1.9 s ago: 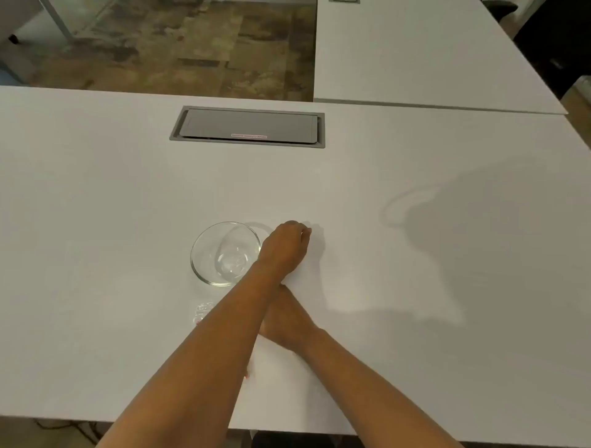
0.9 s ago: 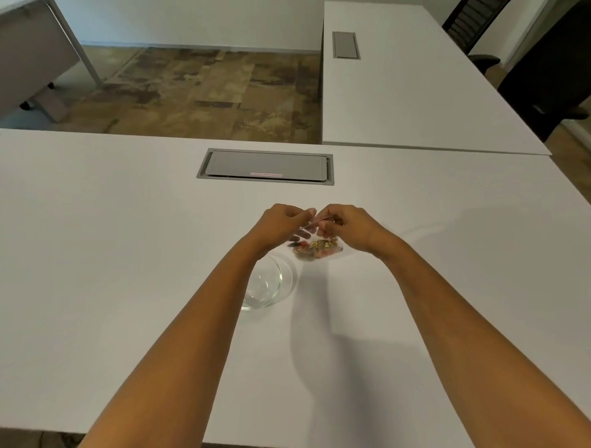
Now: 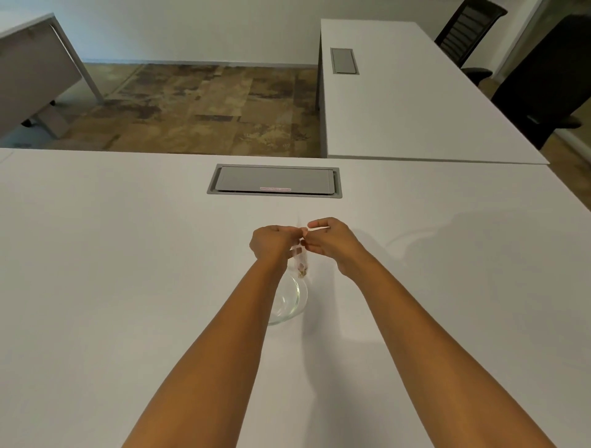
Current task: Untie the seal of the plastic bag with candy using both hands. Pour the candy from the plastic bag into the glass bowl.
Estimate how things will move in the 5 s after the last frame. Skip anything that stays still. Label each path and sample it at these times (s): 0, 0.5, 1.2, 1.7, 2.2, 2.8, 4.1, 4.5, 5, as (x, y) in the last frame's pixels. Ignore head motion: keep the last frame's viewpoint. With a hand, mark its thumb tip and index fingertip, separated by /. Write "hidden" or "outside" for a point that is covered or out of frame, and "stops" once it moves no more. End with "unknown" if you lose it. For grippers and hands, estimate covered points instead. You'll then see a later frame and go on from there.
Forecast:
clear plastic bag: (300, 255) (304, 263) (304, 255) (303, 251) (314, 249) (305, 247) (284, 278) (273, 282) (291, 263)
bunch of wrapped candies: (301, 264) (305, 272) (303, 265) (303, 261) (313, 257) (302, 254) (295, 284) (270, 306) (270, 306)
left hand: (305, 233)/(299, 235) (310, 234)/(303, 240) (304, 241)/(303, 236) (308, 233)/(305, 233) (294, 236)/(295, 239) (283, 227)/(288, 222) (244, 275)/(248, 269) (243, 280)/(249, 273) (260, 254)/(263, 262)
right hand: (301, 234)/(307, 227) (297, 245)/(306, 234) (308, 234)/(308, 233) (308, 225)/(308, 231) (334, 236)/(334, 226) (321, 236)/(319, 228) (304, 257)/(300, 255) (287, 254)/(288, 252) (317, 241)/(313, 240)

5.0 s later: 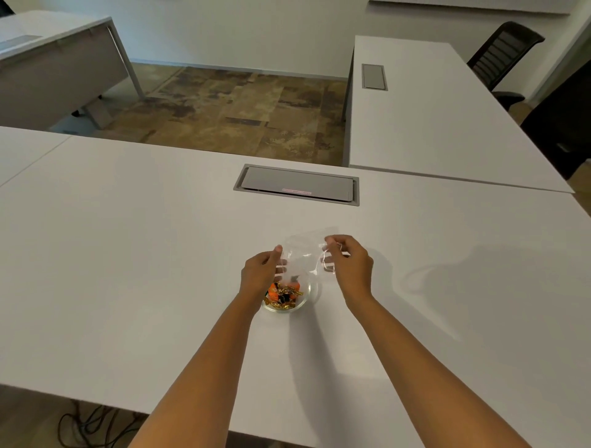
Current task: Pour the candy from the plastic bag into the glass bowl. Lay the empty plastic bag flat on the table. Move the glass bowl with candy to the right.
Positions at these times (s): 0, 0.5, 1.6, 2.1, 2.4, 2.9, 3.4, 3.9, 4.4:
clear plastic bag: (307, 256) (323, 295) (284, 352) (284, 353) (281, 344) stops
glass bowl: (284, 286) (284, 286) (284, 286) (284, 286) (284, 286) (285, 287) (288, 284) (347, 247) (425, 236)
bunch of wrapped candies: (284, 296) (284, 296) (284, 296) (284, 296) (284, 296) (282, 291) (285, 288) (345, 250) (428, 238)
left hand: (278, 247)/(280, 255) (306, 285)/(298, 290) (267, 347)/(252, 338) (259, 337)/(256, 325) (248, 310)/(243, 303) (256, 270)/(258, 270) (259, 267)/(267, 267) (320, 229)/(325, 229) (401, 220)/(401, 221)
right hand: (332, 239)/(328, 239) (351, 281)/(346, 280) (306, 344)/(311, 335) (306, 346)/(315, 328) (302, 319)/(320, 293) (281, 319)/(303, 273) (283, 311)/(302, 270) (345, 272)/(364, 235) (431, 258)/(441, 224)

